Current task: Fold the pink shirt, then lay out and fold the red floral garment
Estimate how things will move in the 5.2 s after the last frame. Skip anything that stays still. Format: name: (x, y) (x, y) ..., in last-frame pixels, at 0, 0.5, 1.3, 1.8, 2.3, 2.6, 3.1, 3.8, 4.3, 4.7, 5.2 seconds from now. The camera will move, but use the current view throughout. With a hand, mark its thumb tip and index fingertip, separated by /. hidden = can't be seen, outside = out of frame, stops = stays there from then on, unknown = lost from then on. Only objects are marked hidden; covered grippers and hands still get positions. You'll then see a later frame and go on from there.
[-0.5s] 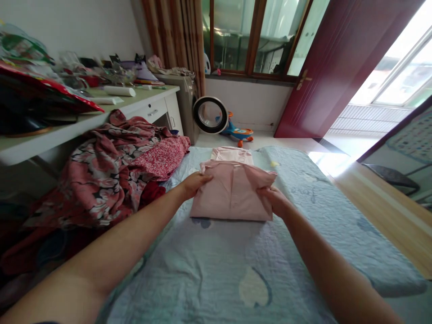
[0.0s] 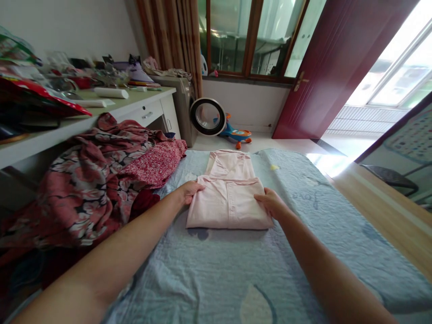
left hand: (209, 188)/(211, 185) (213, 175)/(211, 178) (229, 204)/(232, 192) (223, 191)/(223, 181) (233, 188)/(235, 185) (240, 200)/(238, 187) (240, 202)/(238, 187) (218, 185)/(224, 185) (210, 182)/(216, 181) (207, 179)/(205, 177) (202, 178)/(200, 178)
right hand: (254, 197)/(253, 191) (254, 191)/(252, 189) (232, 196)/(232, 185) (232, 197)/(232, 185) (237, 191)/(232, 189) (241, 192)/(240, 184) (245, 185)/(248, 177) (228, 184)/(225, 185) (227, 184)/(225, 184) (221, 185)/(217, 187) (214, 180)/(217, 179)

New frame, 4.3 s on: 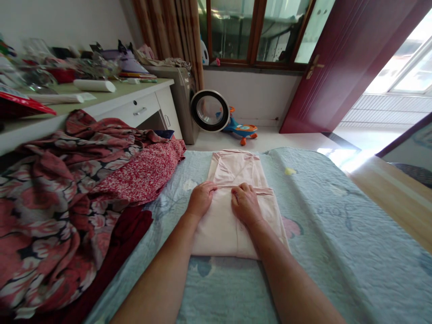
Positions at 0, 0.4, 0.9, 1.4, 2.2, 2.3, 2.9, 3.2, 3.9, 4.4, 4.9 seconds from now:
left hand: (212, 192)/(220, 190) (210, 188)/(207, 184) (203, 187)/(201, 187) (203, 188)/(201, 187) (209, 189)/(211, 190) (208, 189)/(211, 190) (207, 189)/(211, 189) (207, 190)/(211, 189) (206, 189)/(211, 189) (214, 190)/(211, 188) (209, 185)/(212, 182)
right hand: (234, 195)/(231, 194) (227, 197)/(221, 198) (218, 189)/(221, 188) (220, 185)/(220, 188) (214, 186)/(220, 185) (215, 186)/(221, 184) (224, 186)/(222, 184) (219, 187)/(222, 183) (219, 187)/(223, 182) (221, 188)/(218, 187) (222, 185)/(219, 183)

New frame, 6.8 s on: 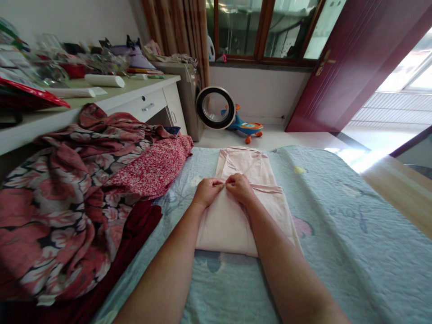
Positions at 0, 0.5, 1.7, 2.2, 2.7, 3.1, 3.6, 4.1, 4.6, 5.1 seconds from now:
left hand: (225, 185)/(225, 185) (223, 186)/(225, 186) (214, 187)/(219, 185) (251, 201)/(257, 197) (263, 219)/(261, 198) (263, 221)/(260, 200) (263, 220)/(259, 194) (261, 208)/(258, 193) (256, 206)/(260, 196) (255, 189)/(260, 185)
right hand: (229, 185)/(225, 185) (231, 185)/(227, 186) (233, 185)/(226, 184) (266, 173)/(262, 170) (263, 205)/(258, 194) (265, 202)/(267, 190) (262, 205)/(255, 195) (264, 192)/(260, 189) (269, 190)/(264, 186) (270, 192)/(265, 190)

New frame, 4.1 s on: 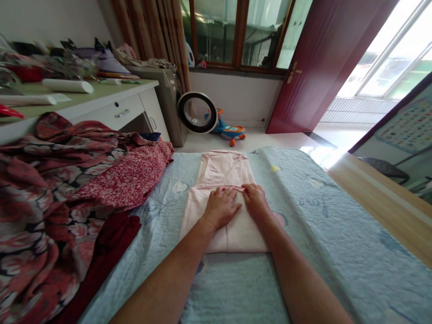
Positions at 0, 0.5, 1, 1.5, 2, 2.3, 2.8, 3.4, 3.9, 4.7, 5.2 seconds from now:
left hand: (240, 206)/(238, 193) (236, 205)/(240, 196) (234, 190)/(239, 185) (235, 192)/(241, 189) (234, 190)/(239, 190) (238, 193)/(240, 190) (238, 192)/(239, 193) (239, 192)/(240, 194) (238, 192)/(238, 193) (237, 191)/(238, 192) (231, 189)/(237, 185)
right hand: (244, 191)/(240, 189) (248, 189)/(244, 185) (249, 190)/(244, 189) (245, 190)/(242, 192) (247, 191)/(243, 191) (244, 192)/(242, 191) (245, 192)/(243, 192) (244, 191)/(241, 193) (249, 191)/(246, 191) (253, 192)/(250, 191) (254, 193)/(246, 188)

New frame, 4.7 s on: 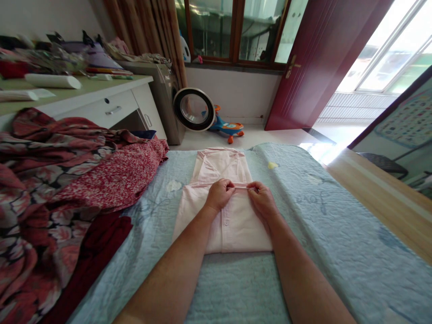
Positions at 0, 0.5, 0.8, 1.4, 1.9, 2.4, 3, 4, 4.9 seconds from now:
left hand: (233, 189)/(234, 191) (227, 187)/(233, 183) (231, 189)/(234, 190) (230, 189)/(232, 187) (227, 188)/(228, 187) (226, 187)/(219, 180) (222, 185)/(218, 183) (221, 184)/(222, 184) (205, 182)/(206, 182)
right hand: (249, 190)/(247, 189) (250, 191)/(242, 186) (237, 194)/(229, 189) (237, 195)/(244, 181) (233, 197)/(235, 186) (239, 181)/(234, 175) (233, 184)/(230, 182) (230, 183)/(226, 184) (233, 180)/(230, 182)

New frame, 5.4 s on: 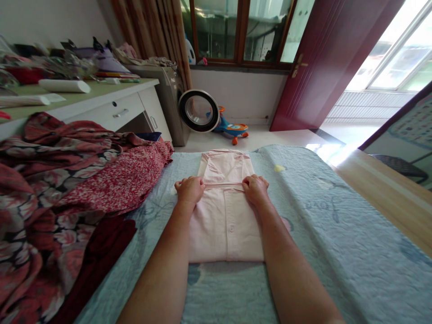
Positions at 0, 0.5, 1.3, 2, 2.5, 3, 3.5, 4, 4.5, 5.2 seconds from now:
left hand: (202, 185)/(201, 187) (195, 186)/(196, 188) (232, 190)/(234, 190) (229, 190)/(229, 188) (228, 190)/(227, 187) (214, 186)/(213, 183) (212, 183)/(213, 183) (208, 184)/(212, 183) (200, 185)/(203, 186) (200, 186)/(198, 186)
right hand: (245, 183)/(243, 186) (245, 185)/(247, 188) (247, 185)/(250, 187) (241, 199)/(240, 202) (242, 191)/(240, 192) (243, 191)/(243, 192) (239, 190)/(243, 191) (243, 187)/(243, 189) stops

